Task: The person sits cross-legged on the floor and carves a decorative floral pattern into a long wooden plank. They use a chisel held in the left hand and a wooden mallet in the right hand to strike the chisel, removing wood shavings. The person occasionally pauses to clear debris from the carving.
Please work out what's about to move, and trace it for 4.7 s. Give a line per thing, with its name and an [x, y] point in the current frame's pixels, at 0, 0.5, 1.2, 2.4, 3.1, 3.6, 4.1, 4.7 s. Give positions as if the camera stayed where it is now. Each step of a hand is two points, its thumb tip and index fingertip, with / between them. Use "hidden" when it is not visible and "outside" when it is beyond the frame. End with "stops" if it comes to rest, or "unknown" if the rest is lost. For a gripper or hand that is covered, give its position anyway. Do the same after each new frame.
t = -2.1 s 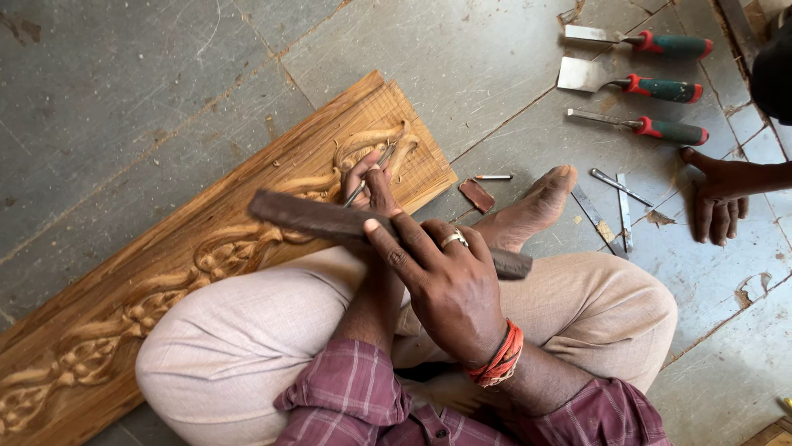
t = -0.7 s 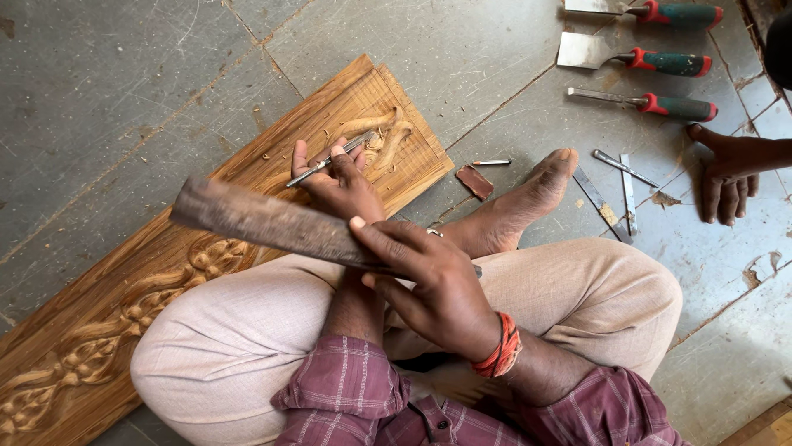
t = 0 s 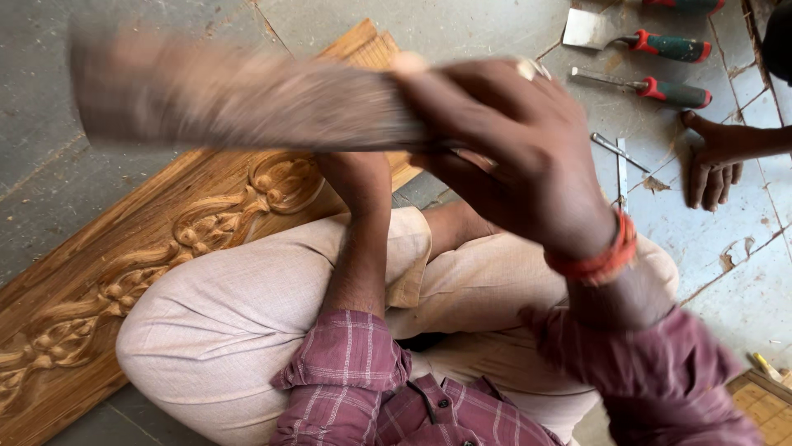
dark wooden mallet stick: [309, 105] [353, 98] [384, 91] [408, 77] [381, 58] [365, 59] [372, 67] [376, 74]
thin steel carving chisel: hidden hidden hidden [354, 104] [361, 100] [350, 98] [337, 102] [343, 112]
left hand: [352, 109]/[321, 99] [348, 115]/[334, 112] [352, 116]/[338, 107] [360, 99]/[339, 84] [353, 97]/[328, 82] [349, 99]/[330, 88] [348, 101]/[332, 97] [361, 101]/[349, 100]
right hand: [417, 152]/[404, 73] [381, 103]/[309, 84] [377, 105]/[313, 77] [414, 89]/[379, 50] [410, 75]/[370, 33] [370, 70]/[331, 25] [352, 73]/[308, 41] [404, 103]/[371, 52]

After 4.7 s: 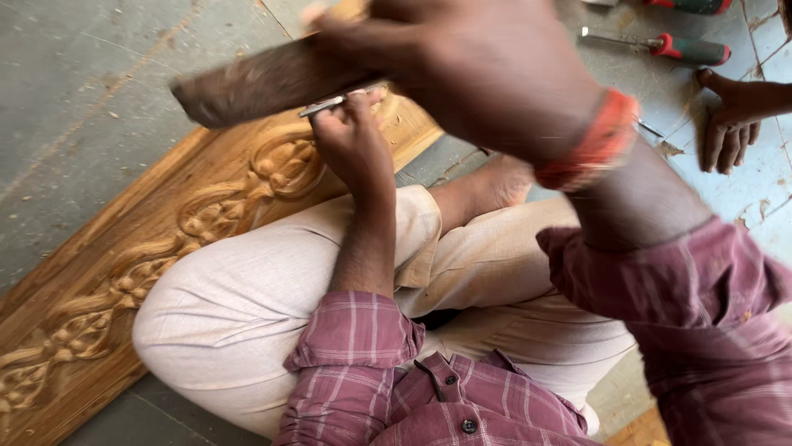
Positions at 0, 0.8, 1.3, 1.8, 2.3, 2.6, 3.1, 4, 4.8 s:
dark wooden mallet stick: [359, 52] [541, 64] [551, 64] [565, 75] [528, 109] [539, 97] [519, 88] [509, 87] [515, 74]
thin steel carving chisel: [339, 100] [314, 82] [444, 40] [445, 67] [450, 85] [447, 68] [449, 57] [432, 51] [418, 36]
left hand: [356, 87]/[344, 87] [324, 80]/[283, 65] [426, 56]/[445, 47] [425, 60]/[440, 66] [425, 79]/[435, 88] [421, 60]/[437, 71] [424, 64]/[437, 63] [416, 64]/[429, 55] [408, 51]/[418, 40]
right hand: [391, 80]/[350, 29] [527, 89]/[524, 56] [542, 81]/[534, 54] [546, 90]/[545, 94] [507, 115]/[509, 121] [505, 119]/[512, 119] [491, 122]/[506, 107] [478, 122]/[507, 92] [483, 108]/[513, 56]

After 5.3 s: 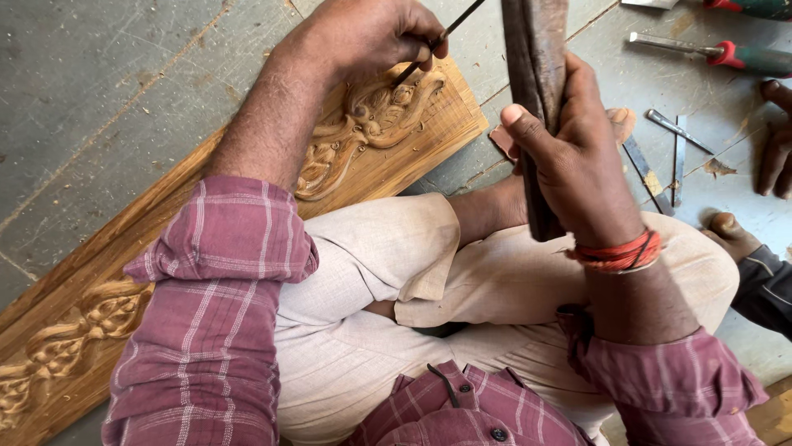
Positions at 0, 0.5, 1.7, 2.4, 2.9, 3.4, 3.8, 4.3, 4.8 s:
dark wooden mallet stick: [537, 74] [510, 75] [572, 68] [583, 87] [590, 99] [563, 52] [573, 72] [553, 83] [543, 88]
thin steel carving chisel: [439, 40] [397, 52] [414, 54] [441, 47] [437, 51] [437, 58] [436, 64] [446, 64] [384, 94]
left hand: [431, 58]/[442, 48] [394, 55]/[398, 52] [408, 44]/[402, 53] [437, 49]/[429, 50] [435, 56]/[433, 54] unknown
right hand: [504, 117]/[533, 55] [503, 121]/[540, 47] [537, 72]/[557, 33] unknown

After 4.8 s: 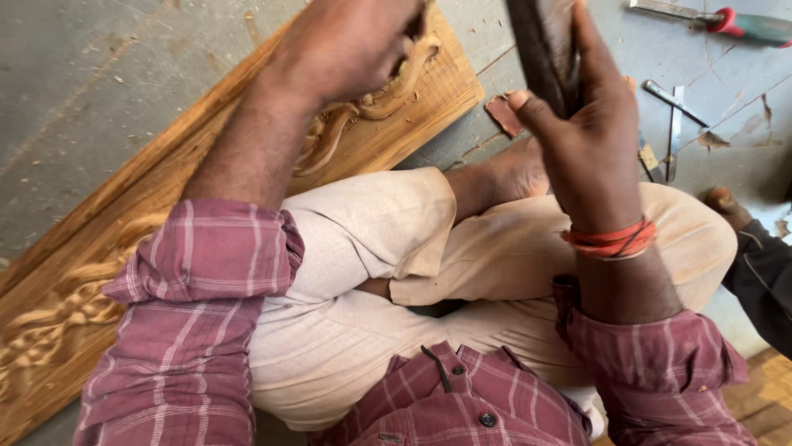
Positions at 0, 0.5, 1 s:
dark wooden mallet stick: [547, 50] [566, 58] [538, 67]
thin steel carving chisel: [371, 55] [311, 84] [333, 69]
left hand: [408, 40]/[408, 27] [334, 62]/[318, 60] [353, 61]/[340, 60]
right hand: [519, 92]/outside [536, 82]/[555, 23] [498, 93]/[520, 31]

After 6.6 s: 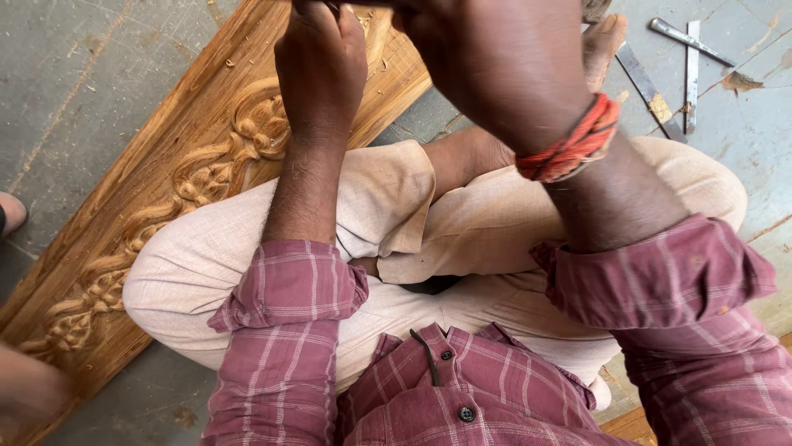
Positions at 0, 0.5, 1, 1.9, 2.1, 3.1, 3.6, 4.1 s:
dark wooden mallet stick: [427, 4] [513, 4] [627, 4] outside outside [626, 24] [343, 58] [359, 53]
thin steel carving chisel: [334, 5] [333, 9] [328, 2] [300, 90] [302, 107] [315, 96] hidden hidden
left hand: [340, 5]/[328, 2] [338, 2]/[325, 13] [334, 3]/[317, 1] [317, 68]/[303, 78] [326, 91]/[314, 99] [340, 79]/[327, 83] [356, 82]/[332, 70] [363, 81]/[352, 74]

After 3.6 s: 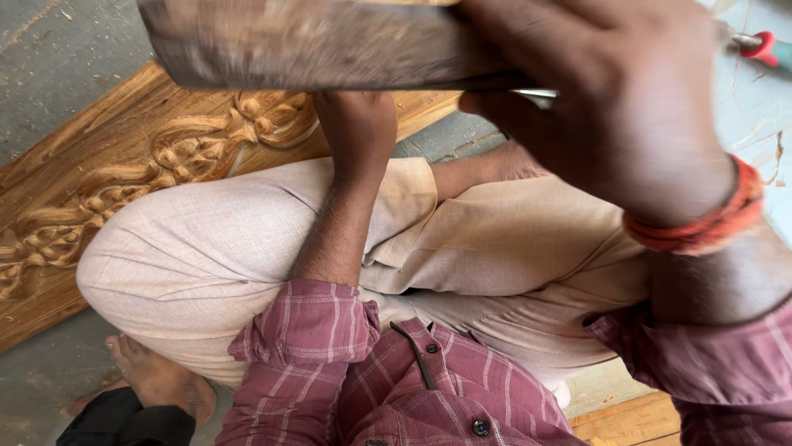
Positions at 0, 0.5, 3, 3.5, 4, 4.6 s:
dark wooden mallet stick: [415, 43] [430, 42] hidden hidden [469, 46] [453, 61]
left hand: [373, 67]/[352, 47] [375, 67]/[365, 56] [358, 55]/[359, 43] [362, 55]/[357, 40] [376, 39]/[371, 44] [398, 39]/[377, 53]
right hand: [486, 102]/[497, 20] [482, 84]/[452, 25] unknown

